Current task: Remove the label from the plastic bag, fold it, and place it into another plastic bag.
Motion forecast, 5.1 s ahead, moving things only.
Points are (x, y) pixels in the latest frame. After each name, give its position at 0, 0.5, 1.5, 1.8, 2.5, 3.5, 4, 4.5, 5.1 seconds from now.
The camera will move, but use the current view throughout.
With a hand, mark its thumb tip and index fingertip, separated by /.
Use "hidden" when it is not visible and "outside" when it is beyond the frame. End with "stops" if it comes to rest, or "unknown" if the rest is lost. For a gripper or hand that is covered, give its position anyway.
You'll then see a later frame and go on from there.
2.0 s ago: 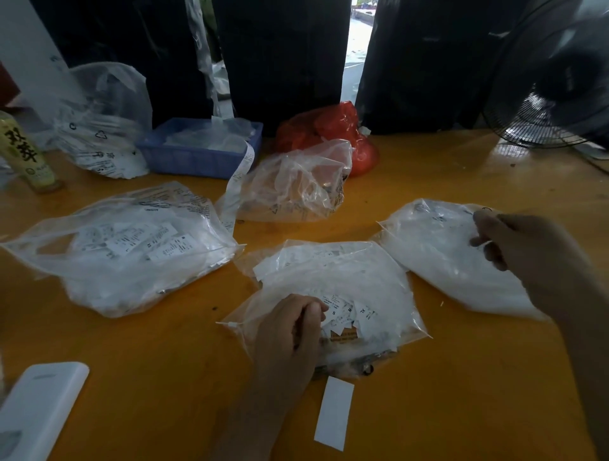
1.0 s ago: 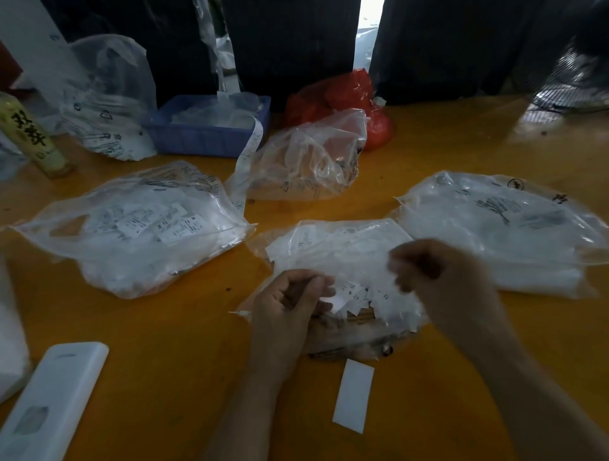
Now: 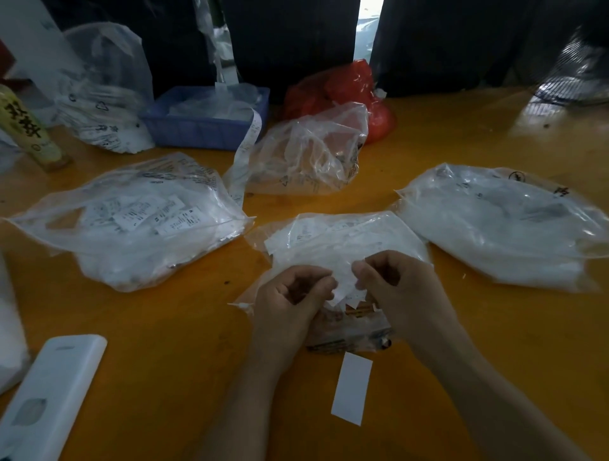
white M size label: (351, 388) (349, 389) (377, 259) (385, 260) (366, 247) (349, 273) (337, 279) (340, 272) (233, 235)
small clear plastic pouch: (344, 285) (330, 285) (338, 289) (342, 292) (344, 295) (339, 296) (334, 295) (338, 274) (231, 236)
left hand: (331, 276)/(328, 270) (318, 268)/(315, 272) (322, 272)/(324, 270) (330, 276)/(329, 273) (340, 285)/(337, 280) (335, 282)/(336, 278) (332, 278)/(337, 273) (327, 278)/(318, 261) (130, 220)/(119, 205)
right hand: (355, 261)/(357, 274) (340, 382)/(360, 344) (386, 280)/(390, 253) (379, 272)/(374, 274) (347, 254)/(357, 256) (349, 267)/(344, 260) (351, 272)/(348, 253) (366, 266)/(367, 253) (385, 261)/(379, 250)

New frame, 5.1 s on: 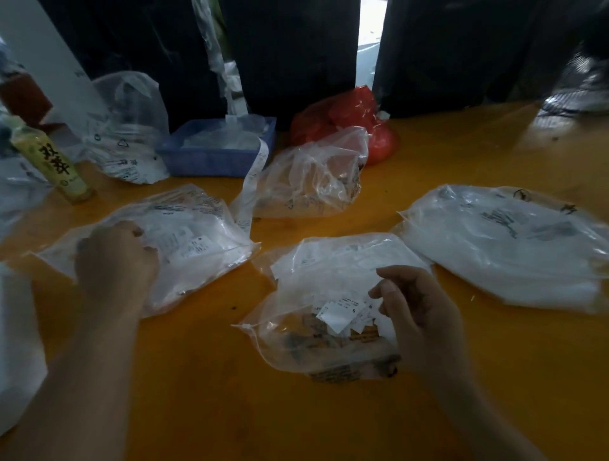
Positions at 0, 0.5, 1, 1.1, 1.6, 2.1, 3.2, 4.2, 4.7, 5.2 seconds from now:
white M size label: (238, 266) (161, 242) stops
white XXL size label: hidden hidden hidden hidden hidden hidden hidden (375, 278) (350, 277) (340, 290)
small clear plastic pouch: (237, 267) (161, 242) stops
small clear plastic pouch: hidden hidden hidden hidden (342, 320) (337, 317) (309, 311) (335, 325) stops
left hand: (144, 250)/(134, 236) (213, 251)/(216, 251) (322, 296)/(344, 309) (317, 298)/(340, 307) (340, 298)/(339, 296) (328, 305)/(327, 303) (309, 294)/(307, 295) (326, 307)/(331, 301) (337, 314)/(340, 306) (340, 317)/(341, 309)
right hand: (385, 287)/(379, 276) (491, 236)/(484, 229) (516, 219)/(512, 228) (515, 211)/(515, 213) (343, 304)/(342, 311) (353, 303)/(354, 307) (342, 320)/(332, 290) (386, 288)/(381, 296) (361, 288)/(361, 286) (349, 294)/(356, 292)

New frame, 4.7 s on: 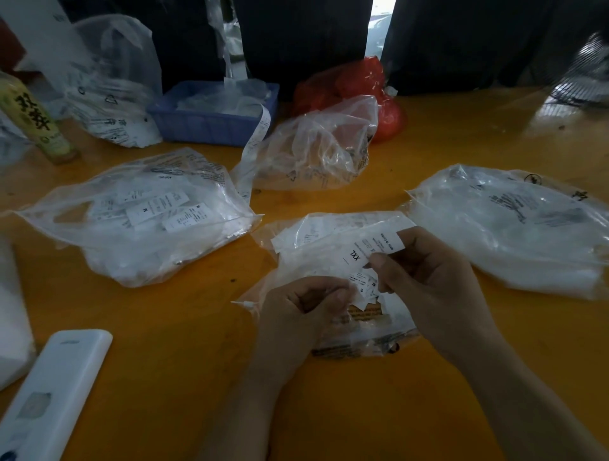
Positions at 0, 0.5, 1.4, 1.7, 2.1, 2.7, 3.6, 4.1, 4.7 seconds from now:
white XXL size label: (374, 247) (361, 261) (348, 293) (347, 304) (255, 220) (209, 214) (148, 206) stops
white S size label: hidden hidden hidden hidden hidden hidden hidden (360, 279) (338, 284)
small clear plastic pouch: (349, 304) (349, 302) (347, 304) (346, 306) (253, 222) (207, 215) (148, 206) stops
left hand: (345, 289)/(347, 281) (347, 292)/(348, 284) (344, 288)/(347, 283) (343, 286)/(346, 277) (238, 232)/(230, 213) (164, 206)/(156, 208) (346, 274)/(348, 256) (360, 277)/(358, 273) (331, 271)/(338, 265)
right hand: (376, 261)/(373, 260) (361, 268)/(368, 267) (360, 284)/(351, 268) (359, 289)/(354, 279) (400, 265)/(389, 247) (369, 294)/(358, 291) (357, 291)/(356, 294) (385, 268)/(382, 275) (481, 214)/(481, 223)

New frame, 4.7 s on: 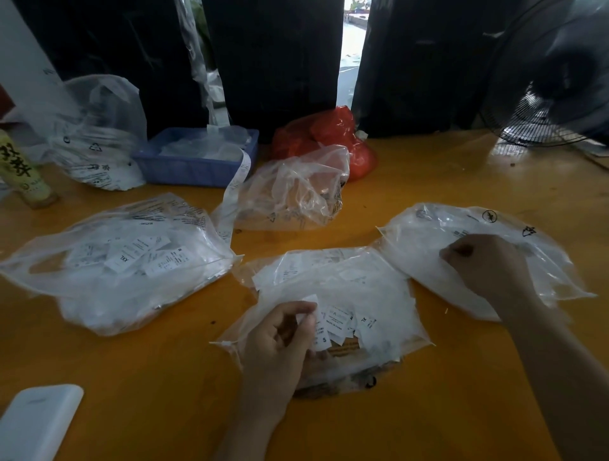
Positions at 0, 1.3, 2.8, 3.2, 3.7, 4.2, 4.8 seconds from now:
white S size label: (315, 323) (322, 326) (325, 345) (321, 332) (359, 313) (357, 299) (342, 302)
small clear plastic pouch: hidden (416, 276) (332, 336) (330, 327) (306, 320) stops
left hand: (308, 310)/(314, 305) (297, 305)/(326, 306) (325, 319)/(331, 316) (320, 315)/(326, 313) (305, 312)/(301, 294) (297, 303)/(306, 299) (297, 305)/(310, 300)
right hand: (445, 248)/(446, 256) (417, 257)/(423, 288) (337, 322)/(334, 323) (335, 302)/(334, 319) (356, 315)/(351, 310) (355, 300)/(351, 293) (339, 298)/(338, 292)

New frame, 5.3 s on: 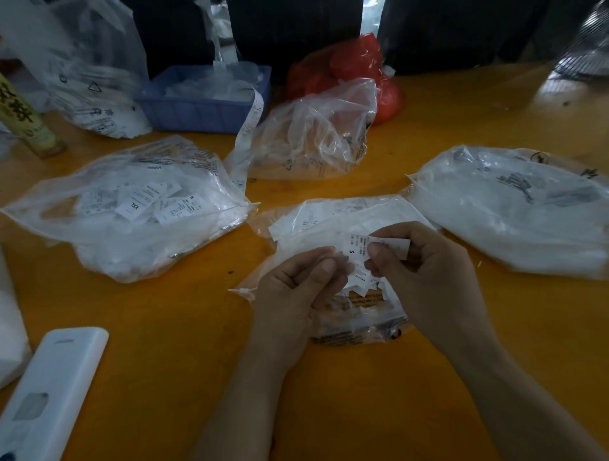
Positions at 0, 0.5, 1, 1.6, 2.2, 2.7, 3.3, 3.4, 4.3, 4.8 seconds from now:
white S size label: (377, 247) (374, 257) (369, 256) (396, 256) (373, 255) (403, 233) (392, 251) (392, 250) (393, 256) (386, 259)
small clear plastic pouch: (336, 270) (334, 269) (340, 279) (344, 271) (344, 285) (341, 280) (344, 281) (344, 282) stops
left hand: (332, 261)/(336, 247) (331, 259)/(331, 246) (340, 258)/(338, 255) (330, 257)/(333, 258) (349, 269)/(342, 265) (337, 266)/(335, 260) (347, 261)/(339, 257) (350, 263)/(340, 259) (347, 269)/(344, 257) (346, 273)/(344, 261)
right hand: (373, 245)/(373, 240) (371, 257)/(369, 252) (349, 263)/(345, 245) (373, 248)/(368, 252) (360, 271)/(356, 268) (394, 235)/(396, 203) (383, 254)/(380, 235) (383, 251)/(380, 235) (385, 253)/(383, 247) (378, 259)/(375, 251)

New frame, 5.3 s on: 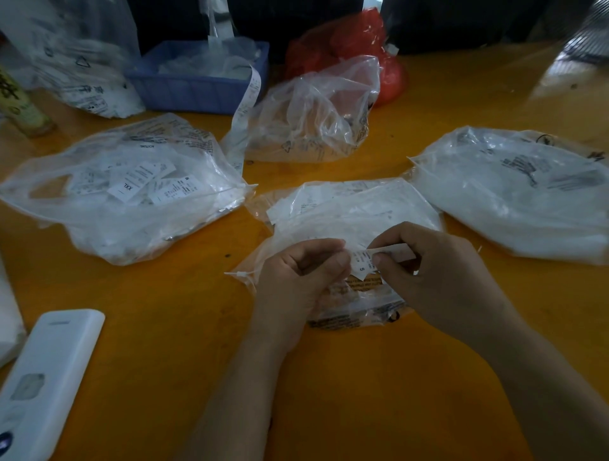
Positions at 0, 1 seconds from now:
white S size label: (381, 257) (350, 252)
small clear plastic pouch: (344, 269) (349, 254)
left hand: (348, 251)/(342, 240) (339, 244)/(333, 236)
right hand: (376, 255)/(371, 251) (363, 249)/(366, 247)

